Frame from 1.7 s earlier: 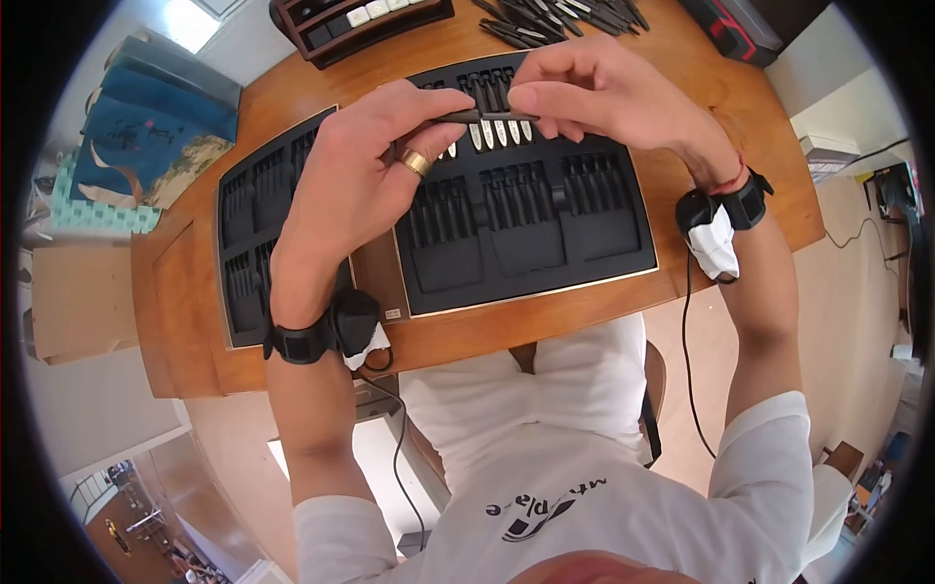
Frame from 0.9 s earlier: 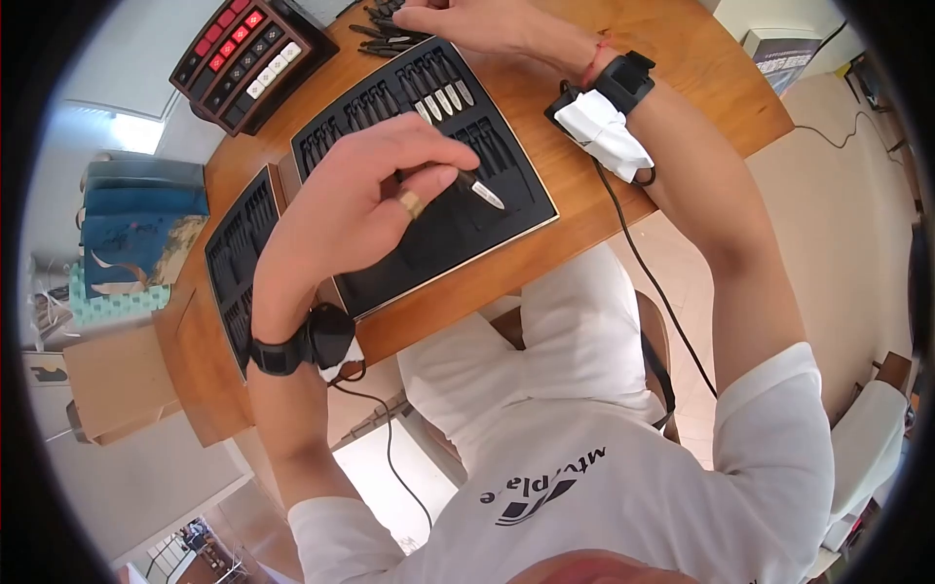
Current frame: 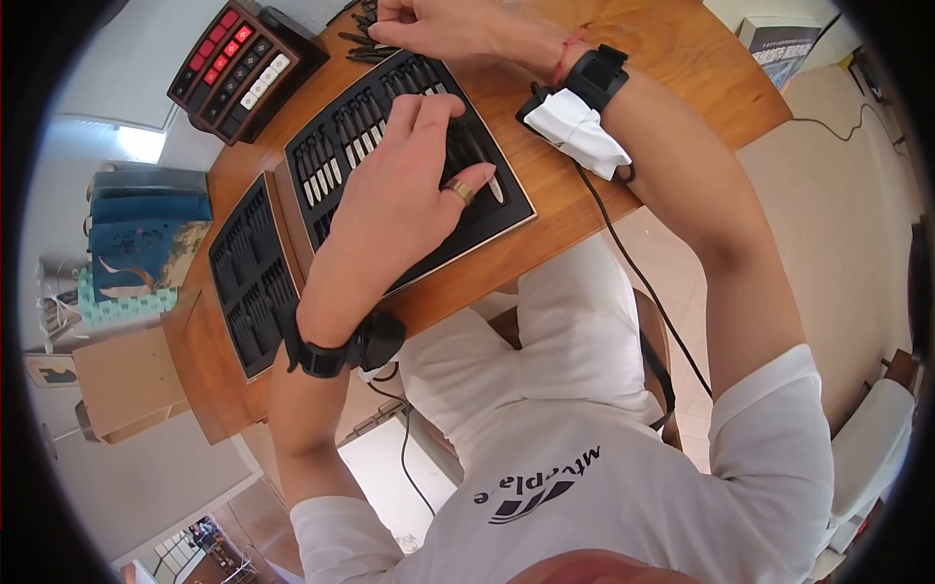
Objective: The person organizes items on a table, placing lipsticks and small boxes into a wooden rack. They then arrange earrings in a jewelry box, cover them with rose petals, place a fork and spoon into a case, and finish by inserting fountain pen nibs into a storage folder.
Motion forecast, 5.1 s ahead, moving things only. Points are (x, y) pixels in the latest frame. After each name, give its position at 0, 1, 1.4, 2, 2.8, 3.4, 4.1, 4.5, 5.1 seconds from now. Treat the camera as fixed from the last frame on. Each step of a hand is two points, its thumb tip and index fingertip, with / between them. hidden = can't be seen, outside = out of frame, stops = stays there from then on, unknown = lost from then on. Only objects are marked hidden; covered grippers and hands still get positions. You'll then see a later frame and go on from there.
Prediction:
dark pen nib with silver tip: hidden hidden hidden hidden (297, 142) (344, 149) (463, 166) (473, 173) (476, 173)
left hand: (482, 167)/(463, 110) (405, 162)/(413, 128) (319, 143)/(327, 133) (326, 155)/(330, 148) (255, 146)/(273, 133) (336, 157)/(342, 158) (458, 165)/(452, 180) (469, 167)/(453, 192) (473, 178)/(447, 146)
right hand: (382, 25)/(398, 28) outside (453, 2)/outside outside (315, 146)/(340, 161) (319, 116)/(359, 127) outside/(425, 18) outside/(446, 5) outside/(445, 5)

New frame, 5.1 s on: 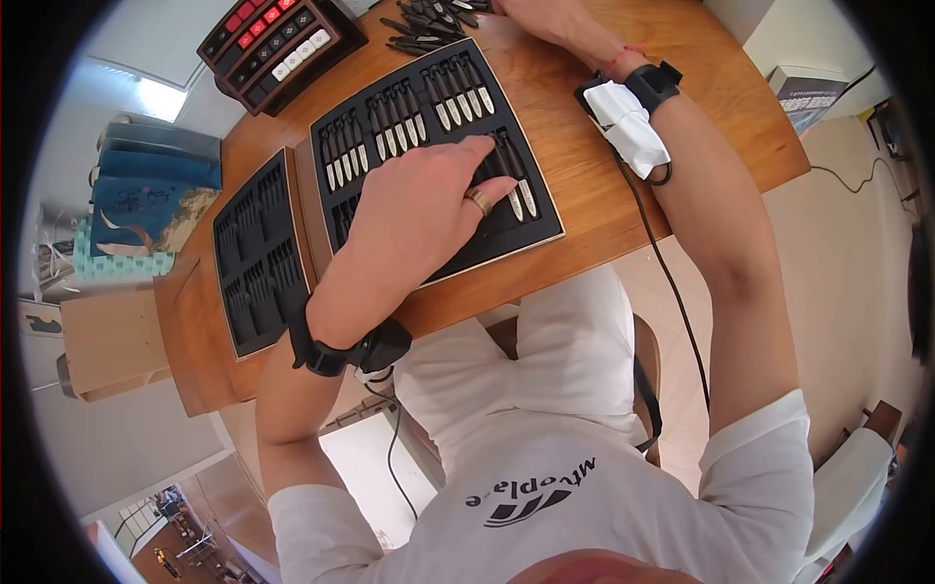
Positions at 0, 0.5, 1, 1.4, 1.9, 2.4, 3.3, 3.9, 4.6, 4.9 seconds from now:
dark pen nib with silver tip: hidden hidden hidden (352, 61) (343, 114) (462, 187) (491, 185) (488, 183) (496, 188) (495, 190)
left hand: (506, 186)/(484, 149) (513, 194)/(482, 172) (393, 118)/(388, 123) (310, 102)/(319, 109) (308, 108)/(337, 107) (447, 177)/(462, 171) (484, 185)/(468, 181) (486, 188)/(461, 204) (496, 201)/(476, 179) (500, 203)/(481, 164)
right hand: outside/(496, 8) outside/(497, 7) (443, 32)/(463, 29) (387, 53)/(393, 56) (365, 117)/(374, 117) (425, 10)/(445, 29) (423, 21)/(450, 34) (462, 19)/(481, 19) (479, 19)/(490, 22) (475, 13)/(486, 16)

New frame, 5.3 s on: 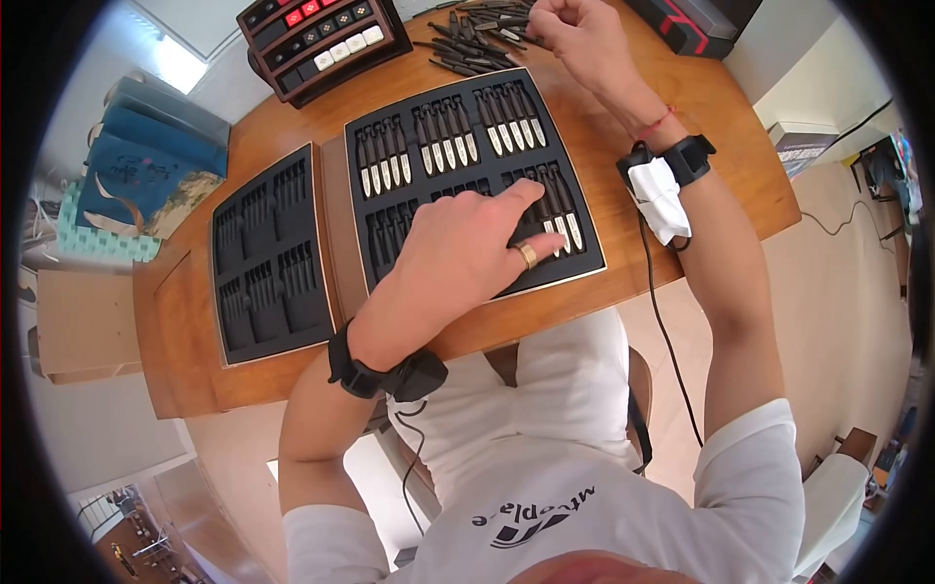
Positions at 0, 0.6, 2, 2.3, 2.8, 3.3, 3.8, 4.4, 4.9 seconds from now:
dark pen nib with silver tip: hidden (527, 154) (535, 221) stops
dark pen nib with silver tip: hidden hidden hidden hidden (495, 50) (380, 118) (517, 209) (525, 224) (523, 225)
left hand: (554, 241)/(529, 195) (505, 185)/(491, 160) (539, 244)/(515, 203) (537, 229)/(516, 197) (479, 154)/(465, 143) (370, 101)/(401, 119) (513, 198)/(522, 219) (524, 229)/(510, 211) (529, 244)/(504, 208)
right hand: (535, 17)/(533, 24) (522, 109)/(516, 119) (534, 32)/(538, 37) (502, 53)/(520, 51) (503, 40)/(509, 41) (443, 118)/(439, 106) (458, 68)/(475, 92) (454, 83)/(480, 102) (510, 20)/(523, 47)

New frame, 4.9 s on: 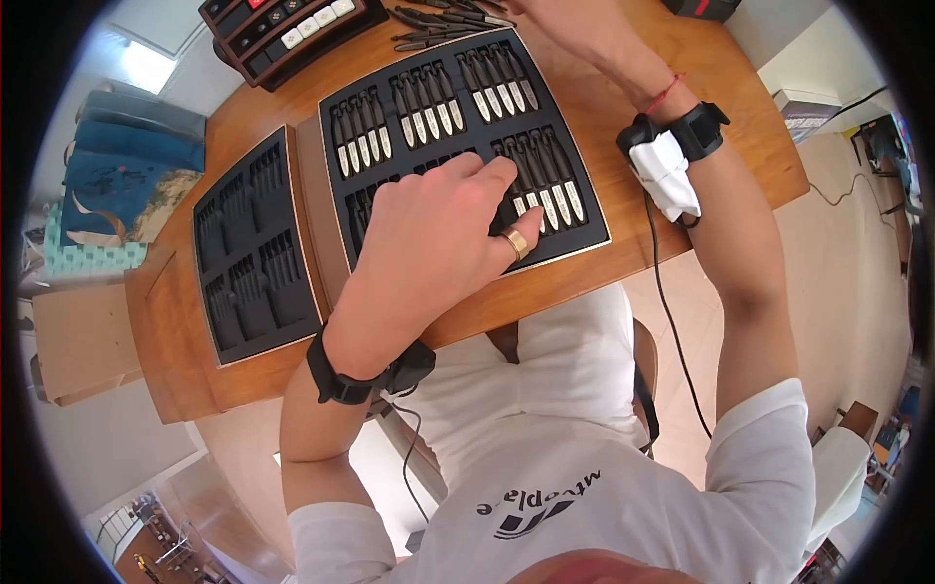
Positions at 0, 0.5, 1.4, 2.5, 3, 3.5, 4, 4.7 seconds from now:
dark pen nib with silver tip: hidden hidden hidden outside (351, 86) (487, 198) (489, 175) (488, 197)
dark pen nib with silver tip: hidden hidden hidden outside (335, 61) (420, 5) stops
dark pen nib with silver tip: hidden hidden hidden outside (362, 49) outside stops
left hand: (525, 218)/(496, 179) (566, 265)/(556, 166) (561, 289)/(569, 170) (468, 130)/(455, 101) (329, 78)/(361, 85) (480, 204)/(477, 195) (480, 189)/(454, 182) (489, 210)/(469, 181)
right hand: outside/(508, 4) outside outside/(559, 4) outside/(504, 11) (385, 67)/(415, 89) outside/(459, 23) (436, 9)/(451, 23) (437, 10)/(453, 21)

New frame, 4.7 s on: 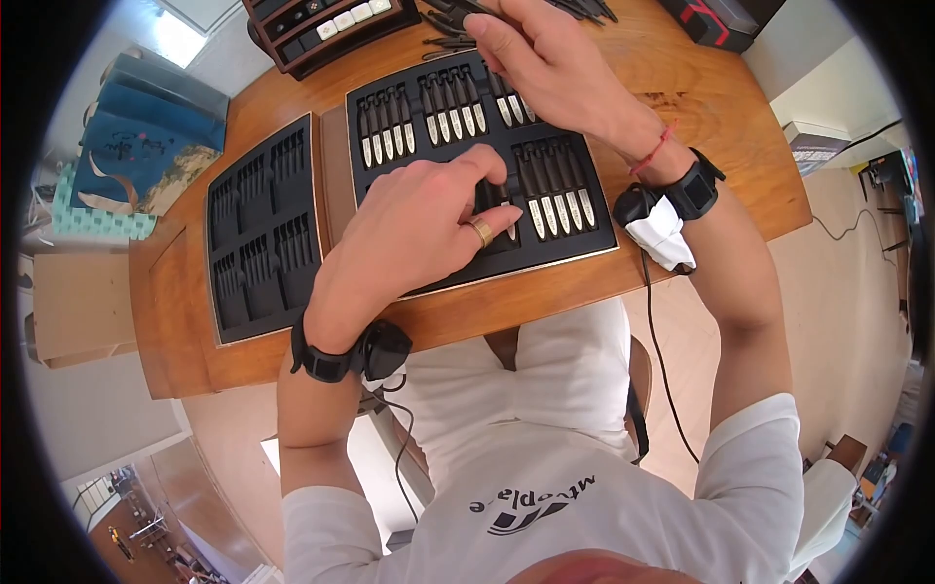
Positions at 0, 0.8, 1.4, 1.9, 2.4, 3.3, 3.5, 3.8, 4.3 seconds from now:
dark pen nib with silver tip: (465, 13) (454, 11) (407, 89) (489, 207) stops
dark pen nib with silver tip: (475, 7) (467, 3) (425, 74) hidden hidden (421, 71) (422, 91) (467, 175) (479, 211)
left hand: (506, 215)/(489, 186) (502, 228)/(488, 177) (396, 75)/(415, 84) (494, 182)/(470, 199) (490, 186)/(464, 198) (415, 86)/(429, 80) (393, 75)/(421, 71) (464, 140)/(460, 160) (477, 181)/(452, 197)
right hand: (477, 20)/(490, 33) (471, 22)/(487, 49) (439, 92)/(457, 131) (464, 36)/(473, 71) (467, 39)/(477, 72) (444, 95)/(464, 129) (441, 123)/(463, 164) (487, 17)/(489, 57) (503, 3)/(509, 42)

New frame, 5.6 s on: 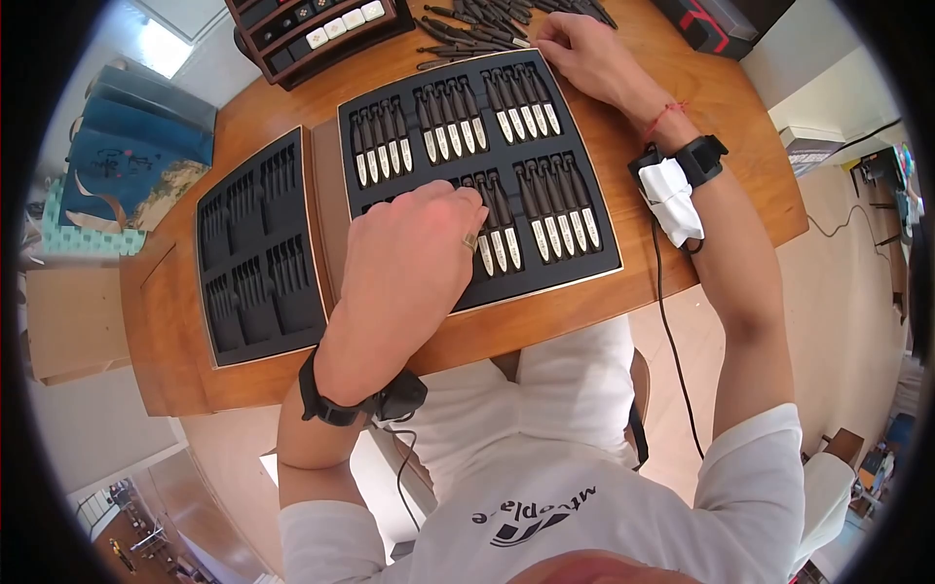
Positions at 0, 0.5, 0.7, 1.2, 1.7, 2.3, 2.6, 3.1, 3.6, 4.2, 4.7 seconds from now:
dark pen nib with silver tip: (508, 38) (481, 8) (389, 88) (459, 212) (464, 238) stops
left hand: (471, 218)/(465, 212) (451, 155)/(437, 146) (395, 97)/(386, 106) (466, 198)/(447, 220) (469, 222)/(437, 232) (464, 223)/(443, 227) (462, 231)/(446, 181) (462, 249)/(445, 196) (463, 251)/(442, 197) (471, 211)/(444, 202) (469, 199)/(445, 197)
right hand: (539, 40)/(547, 41) (514, 27)/(517, 36) (448, 88)/(450, 94) (502, 23)/(517, 45) (490, 35)/(510, 58) (478, 48)/(493, 63) (485, 40)/(505, 62) (494, 31)/(505, 44) (522, 15)/(530, 23) (548, 10)/outside outside

